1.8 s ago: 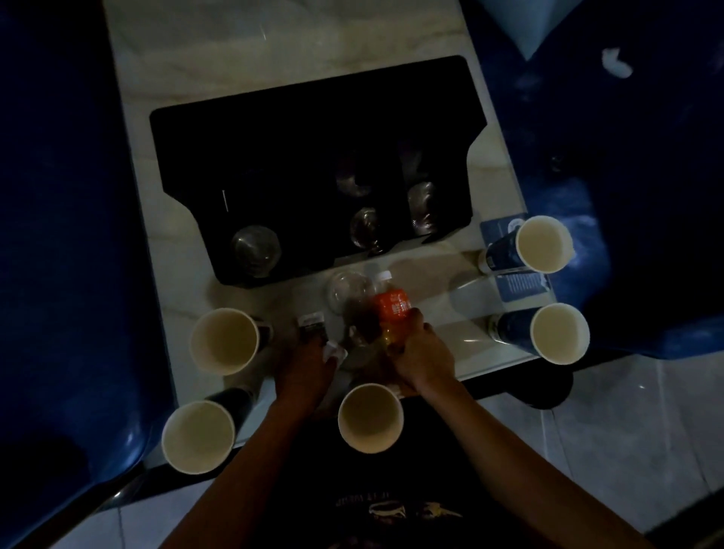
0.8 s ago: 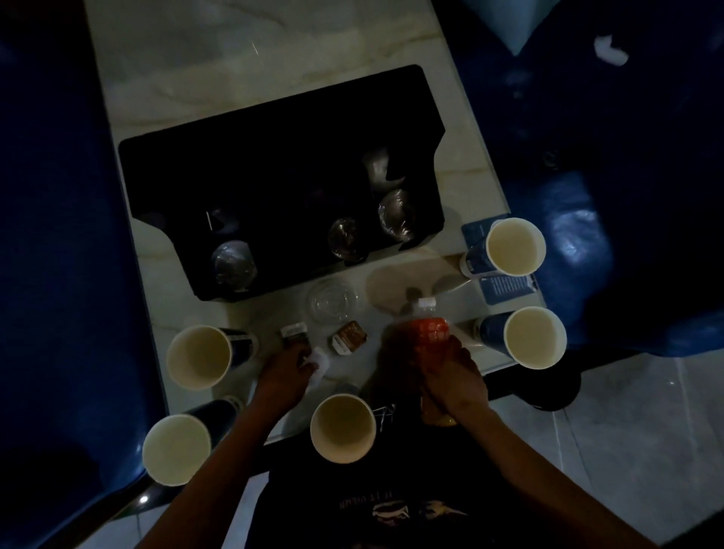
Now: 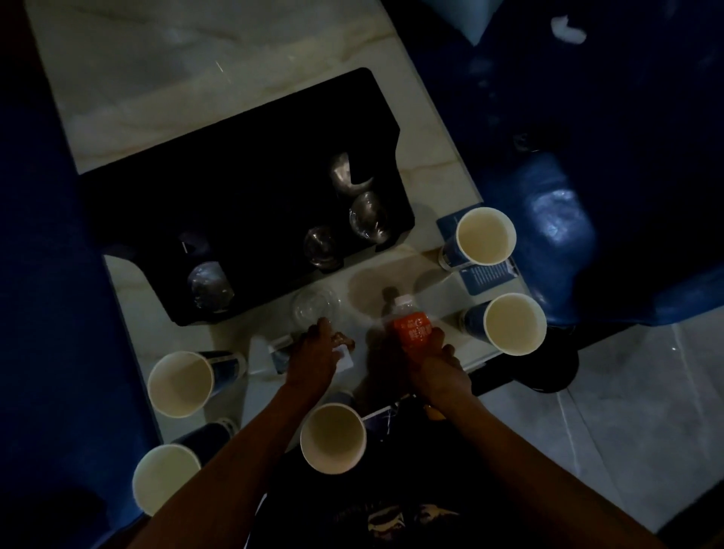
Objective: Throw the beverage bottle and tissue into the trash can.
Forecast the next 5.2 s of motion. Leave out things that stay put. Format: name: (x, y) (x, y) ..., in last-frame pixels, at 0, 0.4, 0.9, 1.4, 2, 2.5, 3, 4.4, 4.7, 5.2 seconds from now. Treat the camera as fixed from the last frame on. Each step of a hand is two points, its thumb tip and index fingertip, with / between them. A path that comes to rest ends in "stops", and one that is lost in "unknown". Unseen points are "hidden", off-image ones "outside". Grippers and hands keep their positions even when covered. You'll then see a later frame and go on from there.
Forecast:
orange drink bottle: (420, 346) (417, 345) (419, 346) (421, 346) (419, 342) (424, 355) (490, 485) (686, 483) (653, 520) (621, 471)
crumpled tissue and wrappers: (340, 357) (314, 356) (293, 358) (300, 359) (281, 409) (288, 461) (320, 469) (559, 373) (573, 366) (551, 362)
left hand: (342, 347)/(329, 329) (306, 344)/(317, 354) (280, 353)/(275, 359) (291, 351)/(280, 353) (276, 409)/(277, 399) (280, 463)/(280, 452) (326, 468)/(330, 467) (586, 367)/(589, 365) (598, 362)/(601, 352) (563, 359)/(576, 358)
right hand: (395, 353)/(428, 333) (393, 358)/(425, 332) (397, 363)/(428, 333) (400, 365)/(431, 343) (400, 354)/(421, 344) (411, 363)/(432, 355) (476, 487)/(504, 479) (682, 473)/(713, 482) (653, 508)/(681, 518) (618, 474)/(639, 462)

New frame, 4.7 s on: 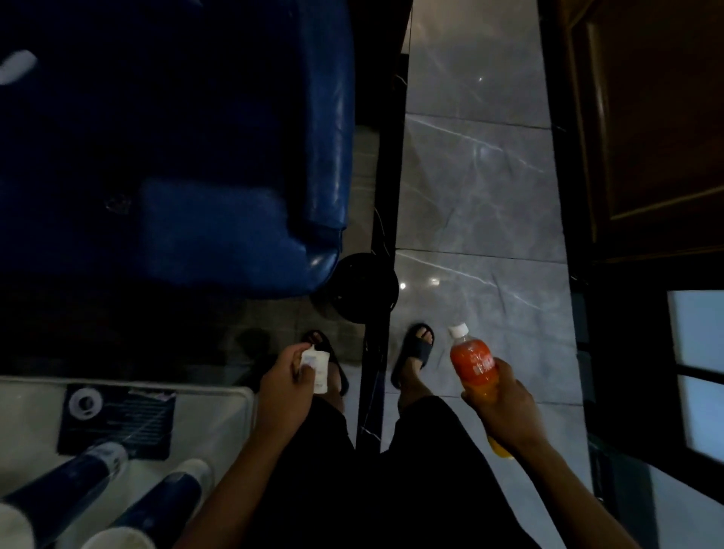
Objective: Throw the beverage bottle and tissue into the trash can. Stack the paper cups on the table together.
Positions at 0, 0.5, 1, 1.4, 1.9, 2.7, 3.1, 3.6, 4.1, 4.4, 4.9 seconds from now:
orange drink bottle: (481, 383) (466, 317) (394, 307) (377, 303) (362, 314) (362, 292) stops
crumpled tissue and wrappers: (315, 369) (339, 332) (361, 304) (356, 291) (352, 292) (346, 293) (346, 293) (346, 293) (346, 293) (346, 293) hidden
left hand: (307, 365)/(307, 345) (335, 327)/(338, 319) (360, 297)/(362, 296) (358, 289)/(355, 283) (354, 287)/(352, 292) (373, 329)/(369, 296) (358, 386)/(351, 372) (336, 345)/(326, 346) (311, 379)/(301, 389) (325, 376)/(318, 382) (376, 475)/(389, 491)
right hand: (461, 394)/(489, 361) (462, 334)/(467, 300) (382, 305)/(396, 291) (359, 285)/(372, 280) (360, 289)/(368, 282) (369, 320)/(373, 298) (403, 371)/(411, 362) (483, 371)/(488, 362) (508, 406)/(502, 409) (519, 337)/(516, 344) (493, 288)/(506, 288)

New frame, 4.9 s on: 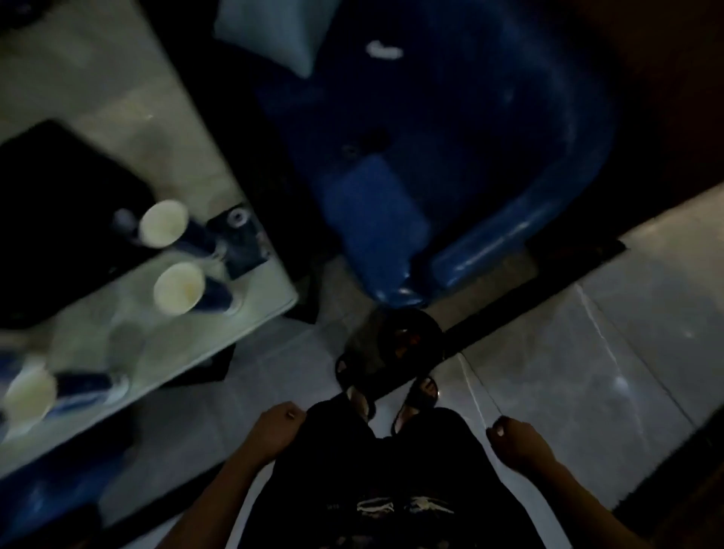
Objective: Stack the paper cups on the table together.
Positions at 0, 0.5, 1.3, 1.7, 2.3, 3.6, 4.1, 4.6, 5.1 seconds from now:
blue paper cup: (54, 393) (54, 393) (54, 393) (54, 393) (54, 393) (46, 385) (23, 367) (28, 369) outside
left hand: (300, 416)/(295, 430) outside (84, 542)/(97, 546) outside unknown
right hand: (490, 431)/(499, 443) (270, 403)/(281, 403) (240, 411)/(273, 442) (180, 401)/(185, 410) (135, 458)/(148, 455) (18, 413)/(40, 356) outside/(16, 344) (11, 400)/(19, 350) outside

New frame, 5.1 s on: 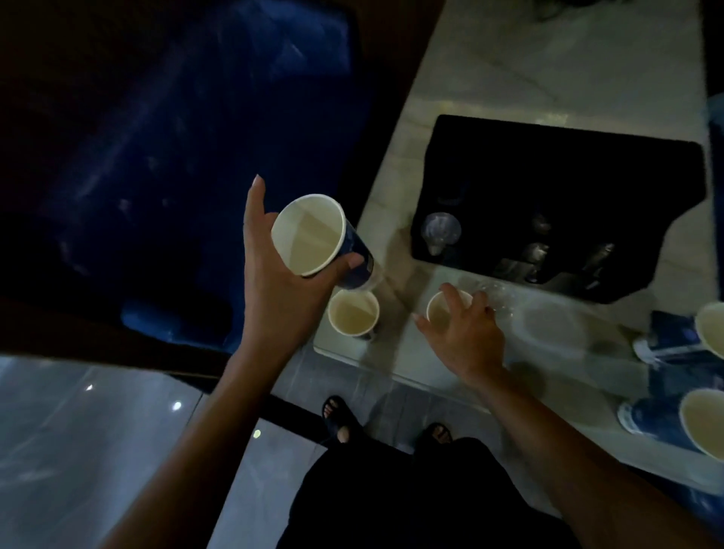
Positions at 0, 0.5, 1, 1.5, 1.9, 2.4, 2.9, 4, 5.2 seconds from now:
blue paper cup: (320, 240) (317, 295) (351, 295) (389, 317) (396, 326) (410, 328) hidden hidden hidden
blue paper cup: (354, 314) (354, 314) (354, 314) (354, 314) (378, 328) (408, 347) (406, 327) (415, 323) (439, 338)
blue paper cup: (447, 310) (445, 309) (445, 312) (446, 315) (458, 322) (477, 277) (440, 315) (425, 316) (429, 336)
left hand: (354, 260)/(252, 185) (351, 313)/(276, 247) (381, 315)/(337, 254) (416, 337)/(376, 280) (429, 352)/(383, 295) (435, 348)/(395, 302) (443, 352)/(410, 304) (417, 366)/(422, 344) (513, 292)/(525, 278)
right hand: (416, 317)/(445, 292) (419, 315)/(440, 292) (418, 320)/(440, 293) (422, 321)/(444, 293) (430, 330)/(450, 300) (492, 261)/(509, 234) (438, 305)/(455, 263) (405, 306)/(427, 307) (647, 443)/(691, 452)

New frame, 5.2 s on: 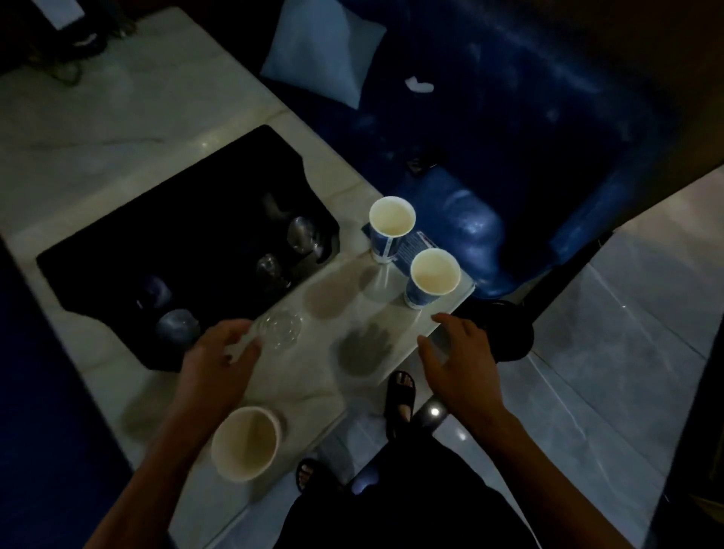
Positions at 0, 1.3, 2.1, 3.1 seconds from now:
blue paper cup: (390, 226) (380, 234) (197, 411) (236, 437)
blue paper cup: (432, 277) (434, 279) (348, 341) (349, 342)
left hand: (266, 337)/(262, 320) (410, 244)/(360, 220) (241, 389)/(103, 428) (283, 420)/(193, 443)
right hand: (421, 332)/(438, 308) (423, 291)/(431, 260) (347, 370)/(337, 313) (346, 374)/(328, 321)

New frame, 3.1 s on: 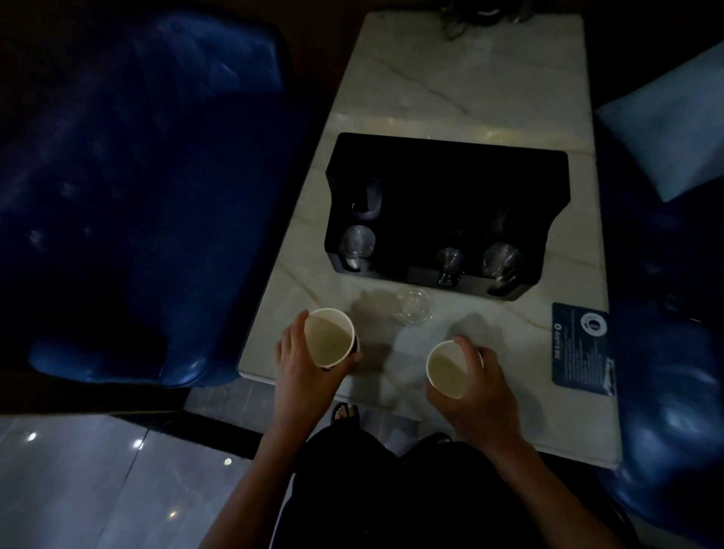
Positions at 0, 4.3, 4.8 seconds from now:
blue paper cup: (354, 344) (381, 320) (379, 233)
blue paper cup: (452, 369) (447, 304) (472, 280)
left hand: (362, 361)/(308, 312) (434, 333)/(395, 261) (412, 251)/(407, 256)
right hand: (427, 387)/(455, 337) (401, 299)/(427, 276) (428, 264)/(462, 233)

